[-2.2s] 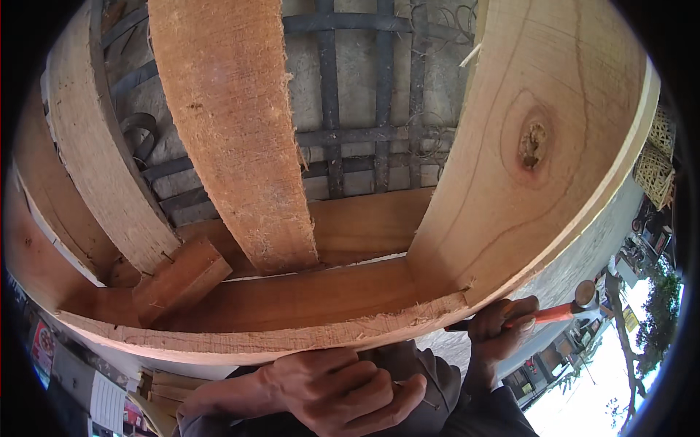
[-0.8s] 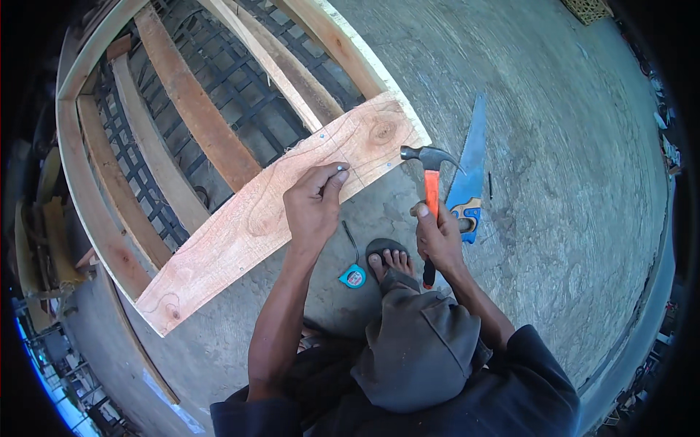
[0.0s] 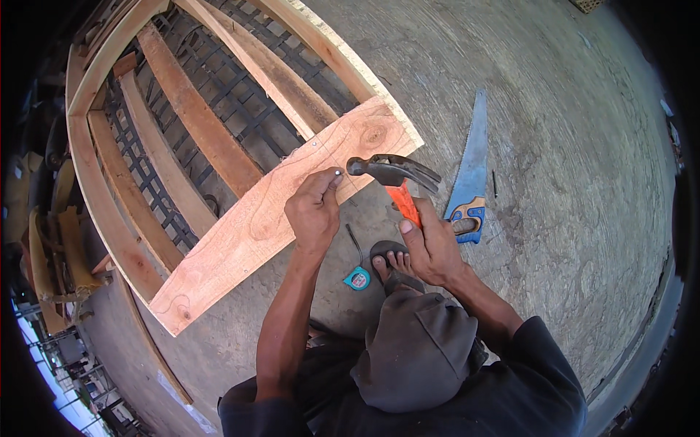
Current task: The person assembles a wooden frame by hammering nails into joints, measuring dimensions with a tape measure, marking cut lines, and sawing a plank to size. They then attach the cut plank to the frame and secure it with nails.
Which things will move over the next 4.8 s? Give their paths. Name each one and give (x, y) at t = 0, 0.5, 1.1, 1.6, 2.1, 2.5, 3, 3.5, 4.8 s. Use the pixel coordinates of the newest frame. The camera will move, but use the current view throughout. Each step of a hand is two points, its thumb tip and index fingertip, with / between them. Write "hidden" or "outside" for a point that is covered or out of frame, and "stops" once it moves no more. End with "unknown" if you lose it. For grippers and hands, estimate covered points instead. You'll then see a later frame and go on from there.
claw hammer with orange handle: (407, 208) (422, 237) (434, 191) (411, 210) (472, 240) (427, 192) (405, 188) (414, 196) (459, 241)
left hand: (336, 178)/(336, 171) (339, 186)/(342, 174) (292, 179)/(293, 159) (304, 177)/(305, 160) (306, 181)/(306, 164) (301, 177)/(302, 162) (299, 171)/(301, 157) (309, 177)/(311, 165) (295, 109)/(322, 103)
right hand: (404, 223)/(403, 206) (401, 232)/(401, 203) (443, 223)/(440, 214) (422, 222)/(424, 222) (412, 226)/(425, 230) (427, 222)/(434, 223) (399, 213)/(417, 208) (402, 210)/(413, 213) (443, 244)/(442, 253)

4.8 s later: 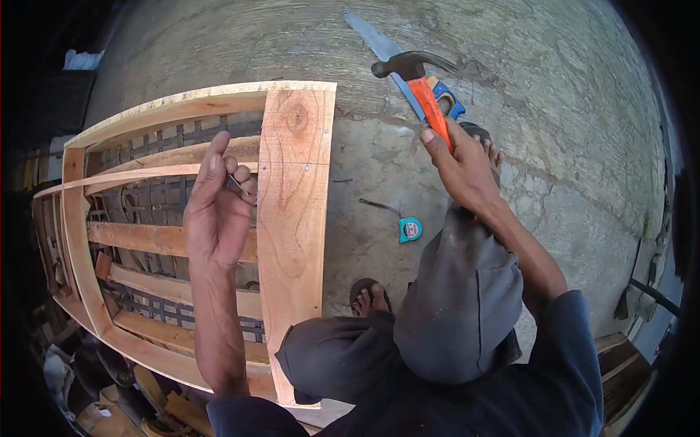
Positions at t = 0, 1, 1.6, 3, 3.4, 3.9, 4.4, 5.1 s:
claw hammer with orange handle: (435, 120) (442, 232) (425, 247) (403, 219) (364, 235) (446, 238) (362, 237) (407, 232)
steel nail: (237, 184) (416, 227) (357, 124) (329, 161) (329, 169) stops
left hand: (213, 166)/(228, 142) (408, 223)/(407, 213) (369, 129)/(362, 122) (320, 161)/(324, 156) (319, 159)/(324, 158) (229, 163)/(234, 136) (231, 175)/(224, 164) (229, 176)/(221, 165)
right hand: (425, 135)/(436, 144) (424, 239)/(415, 239) (413, 243)/(409, 247) (397, 222)/(384, 214) (377, 229)/(366, 231) (443, 229)/(428, 223) (378, 234)/(365, 243) (412, 227)/(397, 232)

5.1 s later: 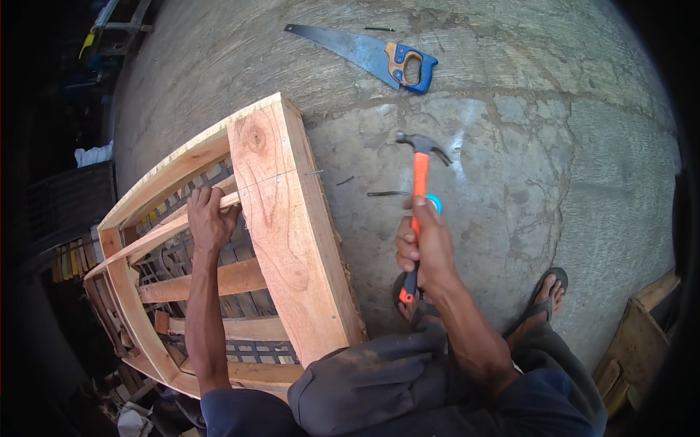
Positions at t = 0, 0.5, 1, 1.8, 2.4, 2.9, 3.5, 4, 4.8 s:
claw hammer with orange handle: (418, 208) (350, 234) (445, 205) (404, 208) (364, 226) (405, 214) (431, 214) (426, 215) (382, 205)
steel nail: hidden hidden hidden hidden hidden hidden (336, 145) (329, 164) (329, 167)
left hand: (234, 207)/(222, 199) (235, 204)/(224, 197) (238, 203)/(226, 194) (237, 205)/(225, 197) (237, 206)/(224, 199) (219, 202)/(212, 181) (332, 144)/(338, 135) (322, 169)/(323, 159) (324, 172)/(327, 161)
right hand: (420, 200)/(407, 211) (440, 197)/(423, 205) (432, 208)/(417, 210) (397, 205)/(384, 216) (359, 228)/(365, 242) (401, 217)/(401, 230) (420, 214)/(421, 223) (413, 216)/(413, 222) (380, 201)/(373, 219)

